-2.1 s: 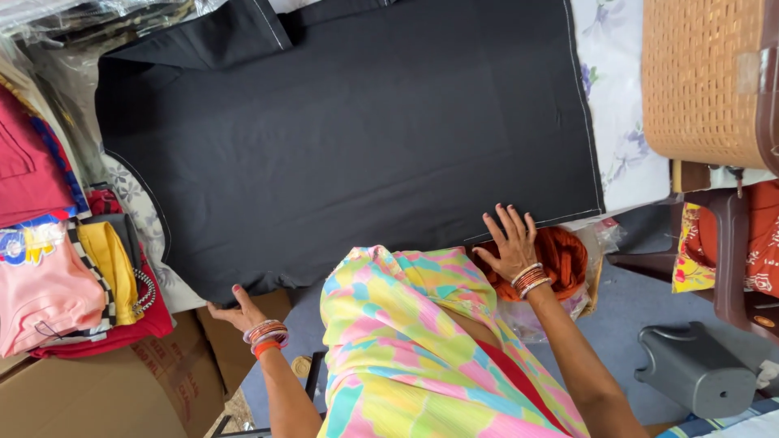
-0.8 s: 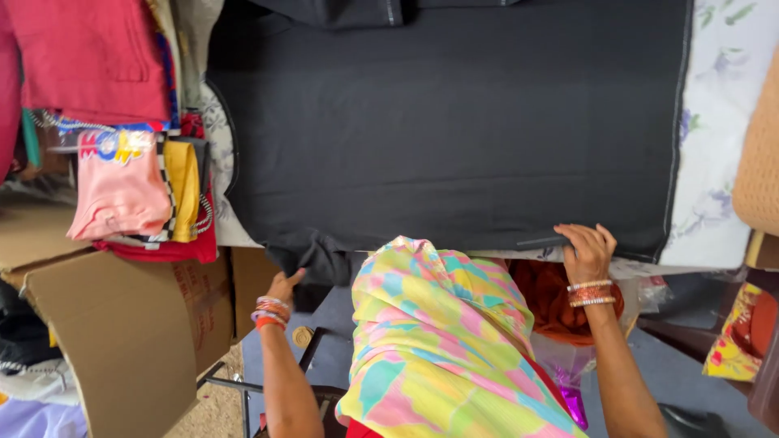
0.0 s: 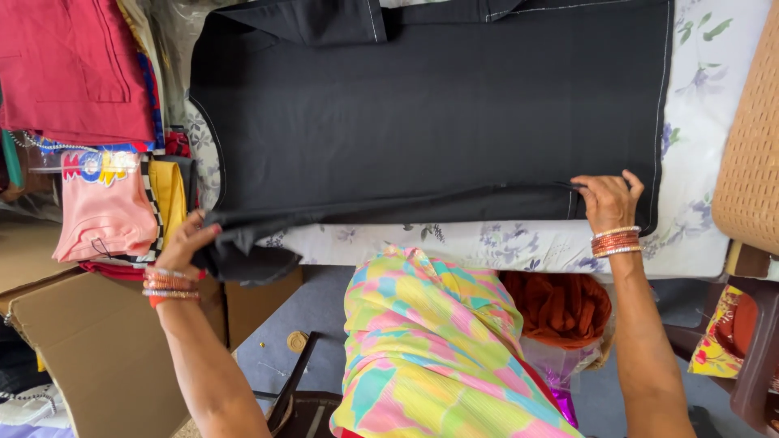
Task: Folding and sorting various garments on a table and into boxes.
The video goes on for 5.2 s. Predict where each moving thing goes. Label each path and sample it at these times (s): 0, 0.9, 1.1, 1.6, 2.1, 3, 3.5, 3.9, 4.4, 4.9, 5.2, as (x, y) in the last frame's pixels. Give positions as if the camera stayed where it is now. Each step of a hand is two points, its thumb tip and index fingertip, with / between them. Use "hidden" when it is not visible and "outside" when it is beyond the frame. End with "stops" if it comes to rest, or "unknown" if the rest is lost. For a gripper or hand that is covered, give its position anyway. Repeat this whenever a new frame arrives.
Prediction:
black tunic with white stitching: (432, 119) (427, 100) (428, 98) (416, 92) (420, 83) (418, 72) (413, 72) (416, 82) (424, 109) (431, 136) (430, 137)
left hand: (220, 232)/(216, 215) (248, 133)/(207, 107) (258, 146)/(242, 118) (207, 124)/(194, 104) (222, 193)/(203, 190) (191, 160)/(194, 174) (230, 176)/(212, 151) (238, 174)/(235, 170) (241, 203)/(239, 201) (256, 224)/(257, 220) (275, 194)/(259, 175)
right hand: (580, 186)/(577, 184) (689, 106)/(681, 96) (653, 118)/(649, 109) (577, 165)/(582, 152) (548, 192)/(557, 175) (575, 136)/(578, 137) (556, 146)/(553, 143) (546, 156)/(551, 151) (560, 203)/(563, 202) (563, 231)/(566, 226) (633, 189)/(678, 181)

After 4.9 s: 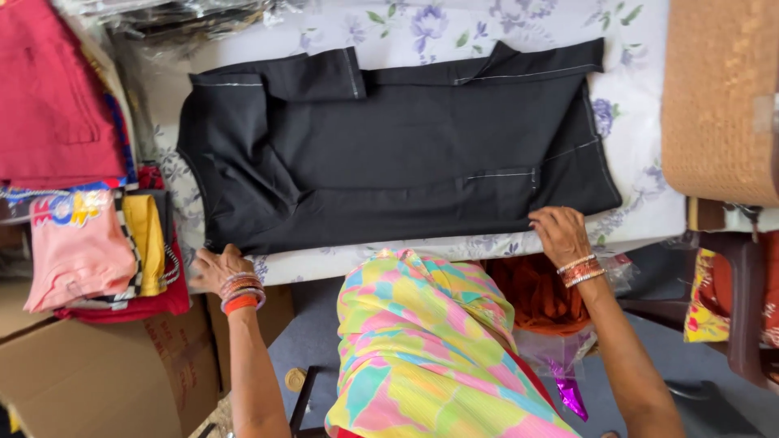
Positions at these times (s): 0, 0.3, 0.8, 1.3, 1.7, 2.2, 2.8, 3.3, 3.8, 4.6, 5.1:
black tunic with white stitching: (396, 152) (394, 153) (390, 151) (399, 152) (402, 149) (400, 155) (393, 150) (408, 149) (381, 141) (378, 149) (380, 150)
left hand: (237, 258)/(237, 254) (252, 226)/(235, 210) (271, 216)/(249, 201) (276, 206)/(264, 186) (326, 196)/(319, 188) (323, 186)/(315, 185) (407, 232)/(409, 205) (384, 196)/(369, 168) (275, 228)/(251, 211) (194, 220)/(182, 220) (200, 241)/(186, 253)
right hand: (533, 226)/(535, 220) (592, 178)/(631, 165) (576, 176)/(598, 175) (592, 179)/(610, 162) (513, 184)/(518, 167) (519, 167)/(526, 162) (450, 217)/(457, 184) (581, 164)/(612, 136) unknown

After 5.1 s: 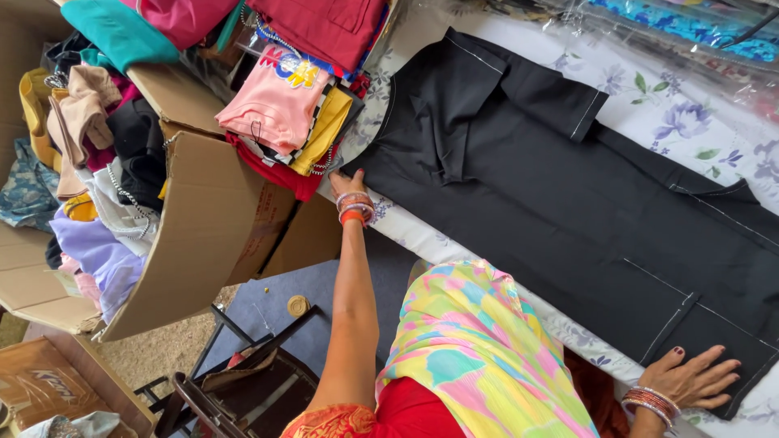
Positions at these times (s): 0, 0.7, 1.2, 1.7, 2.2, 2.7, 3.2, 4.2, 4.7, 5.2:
black tunic with white stitching: (566, 213) (568, 215) (569, 232) (578, 234) (565, 220) (555, 212) (559, 198) (576, 208) (592, 220) (587, 214)
left hand: (356, 169)/(339, 169) (400, 180)/(376, 163) (427, 188)/(405, 164) (415, 186)/(392, 164) (382, 168)/(414, 185) (386, 174)/(420, 194) (391, 169)/(425, 191) (372, 161)/(407, 188) (407, 185)/(404, 187) (402, 185)/(405, 188)
right hand: (682, 347)/(722, 347) (601, 306)/(643, 297) (708, 388)/(758, 392) (729, 366)/(776, 370) (595, 189)/(589, 180) (490, 97)/(490, 85) (466, 85)/(481, 58) (544, 285)/(535, 278) (546, 217)/(556, 208) (500, 182)/(503, 185)

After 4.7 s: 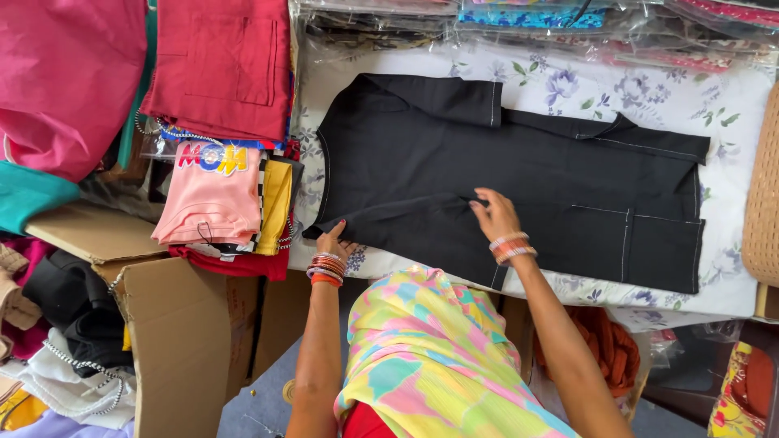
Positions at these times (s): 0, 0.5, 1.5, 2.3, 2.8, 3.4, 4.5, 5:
black tunic with white stitching: (511, 189) (505, 185) (495, 184) (503, 185) (505, 186) (522, 196) (522, 199) (533, 187)
left hand: (342, 222)/(341, 224) (337, 224)/(342, 224) (339, 222)/(323, 217) (367, 206)/(374, 188) (339, 212)/(333, 186) (442, 207)/(445, 183) (480, 119)/(490, 100) (452, 110)/(448, 106)
right hand: (474, 203)/(478, 192) (422, 189)/(426, 189) (501, 226)/(521, 226) (499, 217)/(518, 206) (468, 236)/(488, 210) (568, 243)/(594, 221) (620, 158)/(605, 136) (668, 154)/(672, 142)

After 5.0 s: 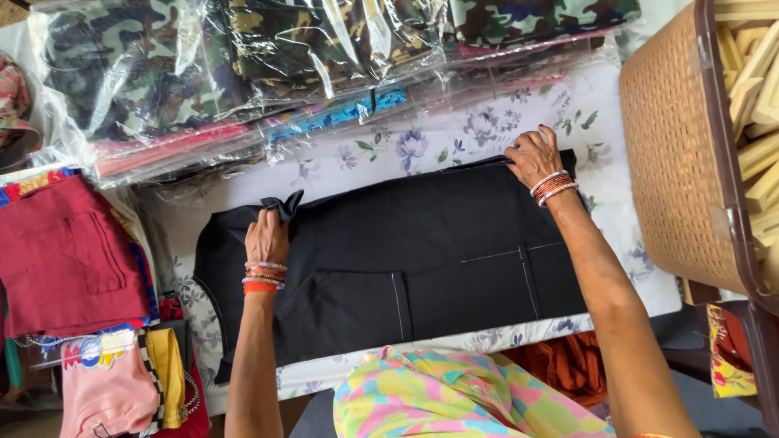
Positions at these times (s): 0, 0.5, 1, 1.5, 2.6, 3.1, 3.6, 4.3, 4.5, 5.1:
black tunic with white stitching: (396, 255) (392, 279) (396, 244) (396, 270) (386, 273) (384, 285) (390, 297) (385, 297) (379, 290) (384, 284)
left hand: (285, 220)/(278, 220) (297, 311)/(289, 311) (230, 295)/(225, 295) (206, 270)/(192, 281) (207, 291)/(155, 272) (207, 296)/(189, 279) (214, 331)/(195, 327) (213, 332)/(190, 326) (190, 322)/(162, 319) (222, 302)/(215, 299)
right hand: (512, 167)/(509, 155) (518, 226)/(508, 213) (507, 209)/(500, 199) (509, 219)/(501, 209) (523, 238)/(507, 226) (474, 219)/(471, 196) (511, 248)/(503, 244) (521, 236)/(515, 221) (504, 241)/(516, 230) (479, 253)/(470, 237)

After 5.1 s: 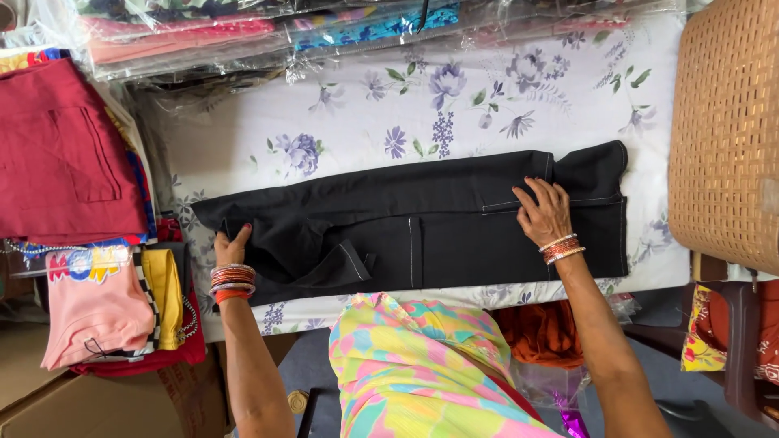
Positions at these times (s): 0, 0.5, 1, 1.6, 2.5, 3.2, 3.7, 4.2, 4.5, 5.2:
black tunic with white stitching: (420, 225) (415, 230) (419, 233) (422, 232) (435, 233) (442, 237) (435, 243) (435, 252) (433, 254) (433, 240)
left hand: (248, 223)/(240, 220) (251, 243)/(241, 242) (240, 242)/(222, 236) (235, 214)/(195, 200) (245, 225)/(231, 204) (251, 238)/(221, 202) (247, 242)/(221, 234) (240, 248)/(221, 244) (236, 259)/(218, 250) (238, 219)/(226, 206)
right hand: (523, 206)/(517, 187) (570, 208)/(554, 198) (557, 246)/(537, 230) (594, 188)/(626, 170) (593, 205)/(599, 197) (581, 196)/(595, 169) (527, 225)/(525, 226) (528, 217)/(527, 220) (524, 237)/(523, 239) (528, 189)/(527, 189)

